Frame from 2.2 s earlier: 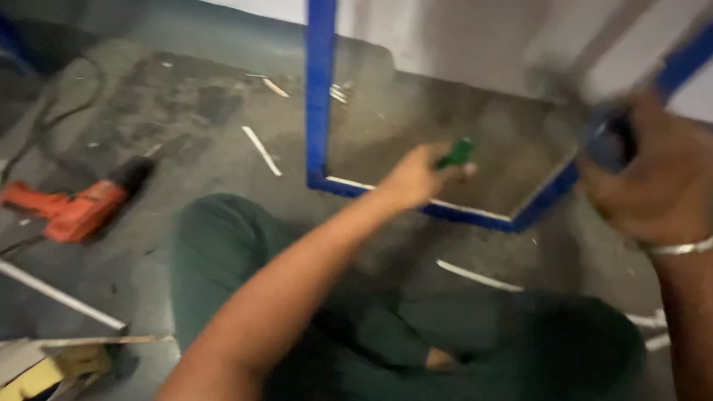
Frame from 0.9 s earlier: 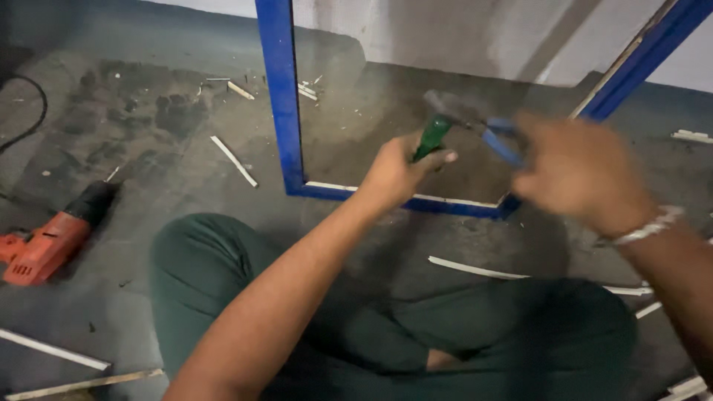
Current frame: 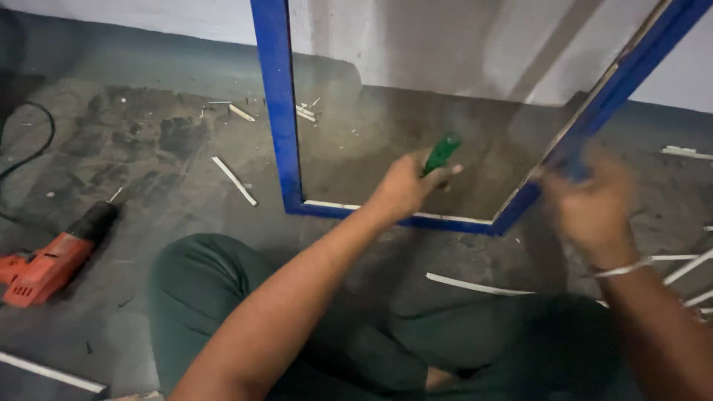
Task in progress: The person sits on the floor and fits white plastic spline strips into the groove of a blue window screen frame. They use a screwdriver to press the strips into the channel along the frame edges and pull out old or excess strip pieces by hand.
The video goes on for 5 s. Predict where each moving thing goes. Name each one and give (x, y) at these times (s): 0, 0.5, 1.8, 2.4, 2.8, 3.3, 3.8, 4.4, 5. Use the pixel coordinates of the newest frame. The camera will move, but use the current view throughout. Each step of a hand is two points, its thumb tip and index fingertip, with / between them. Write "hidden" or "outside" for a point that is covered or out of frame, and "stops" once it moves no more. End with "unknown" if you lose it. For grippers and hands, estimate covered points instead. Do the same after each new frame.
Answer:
green-handled screwdriver with yellow shaft: (431, 165) (424, 178) (458, 262) (474, 229) (473, 223) (461, 228) (457, 221) (458, 224) (459, 215)
blue-handled pliers: (568, 162) (532, 202) (507, 272) (498, 269) stops
blue window screen frame: (435, 100) (435, 100) (431, 114) (438, 96) (437, 90) (436, 90) (434, 89) (439, 84) (431, 90)
left hand: (458, 171)/(443, 177) (407, 175)/(389, 143) (295, 120)/(295, 123) (304, 101)/(308, 108) (302, 99)/(303, 106) (298, 103)/(299, 111) (296, 106)/(297, 115) (298, 104)/(295, 107) (293, 107)/(290, 111)
right hand: (540, 165)/(556, 146) (553, 234)/(556, 224) (500, 302)/(491, 281) (511, 261)/(498, 238) (521, 248)/(511, 238) (503, 262)/(487, 237) (495, 245)/(474, 218) (508, 249)/(477, 224) (529, 230)/(488, 213)

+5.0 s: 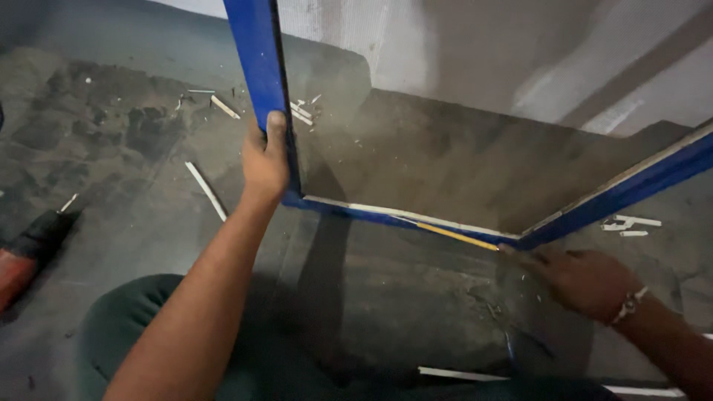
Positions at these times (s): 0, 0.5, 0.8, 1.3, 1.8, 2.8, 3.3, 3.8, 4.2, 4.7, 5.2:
green-handled screwdriver with yellow shaft: (474, 242) (452, 264) (462, 246) (455, 248) (465, 249) (446, 245) (449, 242) (446, 241) (446, 233) stops
blue window screen frame: (457, 109) (455, 104) (457, 107) (460, 100) (449, 111) (443, 109) (445, 108) (445, 106) (451, 99) (449, 101) (461, 89)
left hand: (276, 114)/(277, 113) (274, 113)/(279, 113) (271, 114)/(278, 120) (271, 110)/(279, 119) (266, 116)/(273, 123) (263, 115)/(266, 113) (265, 116)/(274, 124) (263, 119)/(267, 116) (274, 118)/(273, 112) (276, 117)/(276, 111) (286, 112)/(287, 108)
right hand: (557, 281)/(509, 252) (485, 305)/(481, 294) (527, 283)/(506, 262) (498, 293)/(498, 270) (518, 280)/(518, 257) (491, 276)/(475, 252) (507, 267)/(480, 246) (487, 266)/(469, 249) (496, 259)/(473, 237) (492, 254)/(470, 234) (502, 277)/(474, 245)

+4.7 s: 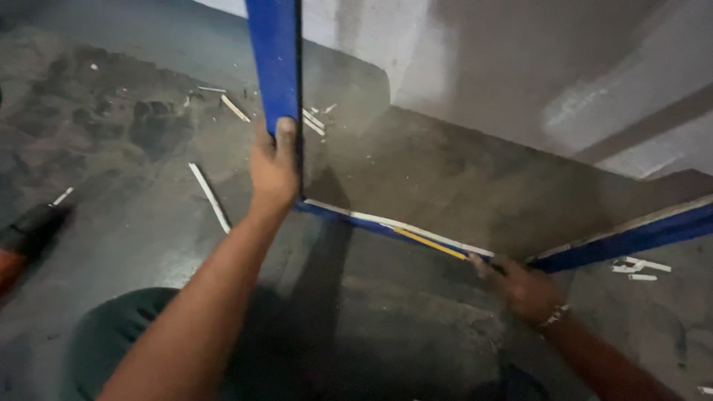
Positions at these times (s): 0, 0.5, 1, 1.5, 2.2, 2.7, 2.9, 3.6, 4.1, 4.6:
green-handled screwdriver with yellow shaft: (449, 251) (449, 257) (442, 245) (440, 226) (452, 251) (459, 241) (443, 221) (489, 269) (482, 243) (456, 266)
blue window screen frame: (470, 120) (482, 109) (470, 118) (490, 122) (483, 122) (519, 114) (520, 117) (521, 119) (498, 121) (498, 121)
left hand: (289, 121)/(288, 114) (300, 116)/(300, 112) (287, 120)/(286, 117) (309, 131)/(309, 127) (311, 123)/(311, 116) (323, 113)/(325, 111) (327, 112)/(328, 113) (329, 125)/(304, 125) (385, 230)/(373, 206) (373, 200)/(356, 192)
right hand: (496, 279)/(475, 256) (507, 306)/(480, 270) (495, 275)/(479, 259) (492, 243)/(501, 237) (494, 274)/(493, 253) (497, 268)/(494, 253) (498, 235)/(503, 232) (517, 314)/(535, 302) (490, 298)/(499, 306) (474, 308)/(487, 314)

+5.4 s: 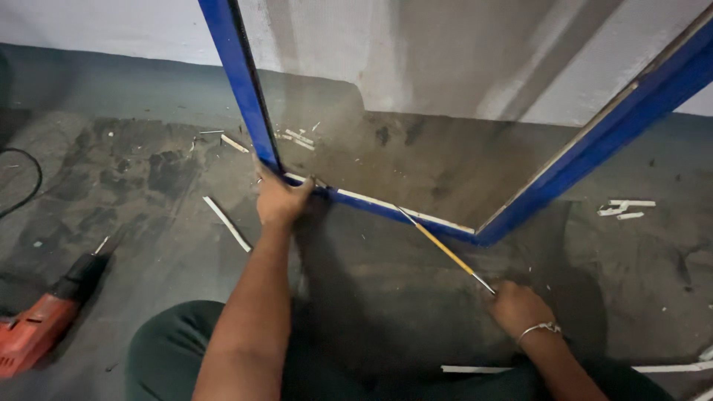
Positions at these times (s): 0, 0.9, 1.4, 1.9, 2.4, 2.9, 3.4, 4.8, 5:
green-handled screwdriver with yellow shaft: (457, 260) (454, 253) (453, 256) (454, 255) (452, 256) (449, 260) (450, 259) (409, 212) (395, 228)
short white spline piece: (320, 185) (330, 181) (325, 180) (320, 179) (315, 177) hidden hidden (318, 183) (326, 329)
left hand: (314, 178)/(251, 156) (361, 216)/(358, 196) (347, 201)/(340, 183) (338, 183)/(316, 174) (318, 174)/(305, 169) (341, 183)/(333, 183) (315, 174)/(307, 176) (289, 164)/(272, 147) (297, 166)/(274, 152)
right hand: (486, 297)/(496, 301) (486, 293)/(494, 294) (485, 295)/(497, 299) (485, 292)/(491, 292) (484, 294)/(498, 299) (490, 299)/(496, 303) (479, 294)/(498, 304) (457, 230)/(434, 209) (429, 258)/(416, 236)

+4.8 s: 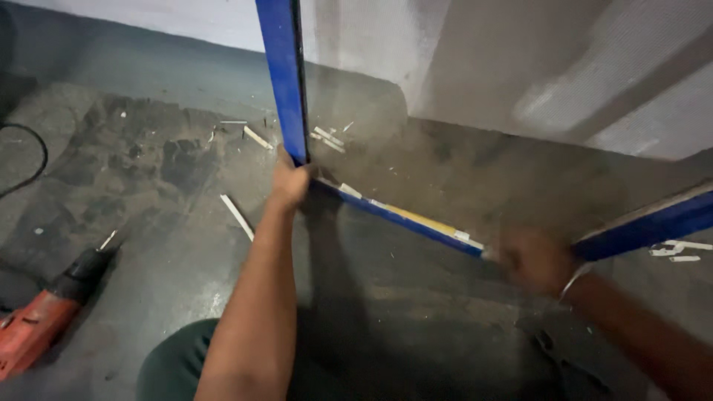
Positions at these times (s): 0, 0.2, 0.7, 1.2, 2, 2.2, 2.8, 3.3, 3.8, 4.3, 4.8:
green-handled screwdriver with yellow shaft: (440, 227) (425, 244) (462, 258) (477, 239) (467, 245) (458, 244) (451, 225) (467, 224) (468, 218) (459, 226) (451, 209)
blue window screen frame: (474, 117) (478, 120) (509, 129) (520, 129) (519, 133) (520, 125) (514, 117) (497, 111) (525, 110) (506, 108) (546, 118)
short white spline piece: (350, 190) (349, 352) stops
medium white spline piece: (328, 183) (328, 183) (328, 183) (328, 183) (328, 183) (328, 183) (328, 183) (328, 183) (328, 183) (328, 183) (379, 196)
left hand: (317, 164)/(299, 143) (324, 166)/(299, 148) (347, 174)/(311, 150) (339, 151)/(340, 158) (333, 156)/(331, 153) (333, 155)/(335, 160) (337, 153)/(337, 155) (336, 161)/(334, 167) (348, 160)/(341, 149) (340, 160)/(336, 159) (364, 171)/(340, 163)
right hand: (492, 253)/(469, 228) (460, 280)/(448, 256) (512, 311)/(491, 273) (529, 270)/(521, 255) (536, 284)/(536, 274) (515, 278)/(501, 252) (504, 258)/(527, 261) (524, 255)/(506, 232) (531, 244)/(535, 235) (512, 253)/(486, 231) (498, 228)/(519, 226)

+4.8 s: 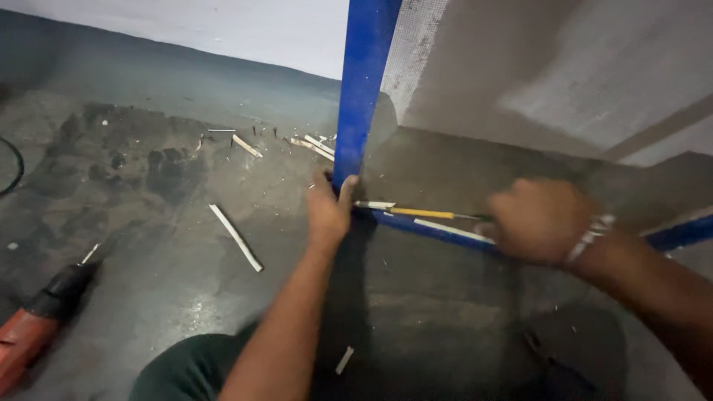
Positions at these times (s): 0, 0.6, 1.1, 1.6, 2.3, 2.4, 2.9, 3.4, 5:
green-handled screwdriver with yellow shaft: (441, 215) (474, 271) (491, 274) (551, 292) (523, 257) (510, 240) (534, 214) (527, 203) (516, 201)
blue window screen frame: (529, 128) (532, 125) (532, 125) (532, 125) (532, 125) (532, 125) (532, 125) (532, 125) (530, 111)
medium white spline piece: (375, 205) (383, 203) (450, 324) stops
left hand: (354, 178)/(330, 171) (375, 207)/(373, 193) (416, 264)/(412, 239) (404, 237)/(400, 209) (425, 239)/(419, 207) (472, 244)/(464, 208) (525, 217)/(513, 211) (516, 213)/(502, 206) (360, 164)/(342, 155)
right hand: (487, 232)/(505, 230) (507, 314)/(512, 303) (534, 316)/(533, 298) (605, 341)/(602, 324) (575, 270)/(579, 262) (545, 218)/(557, 211) (528, 131)/(545, 112) (516, 122)/(530, 137) (526, 156)/(540, 155)

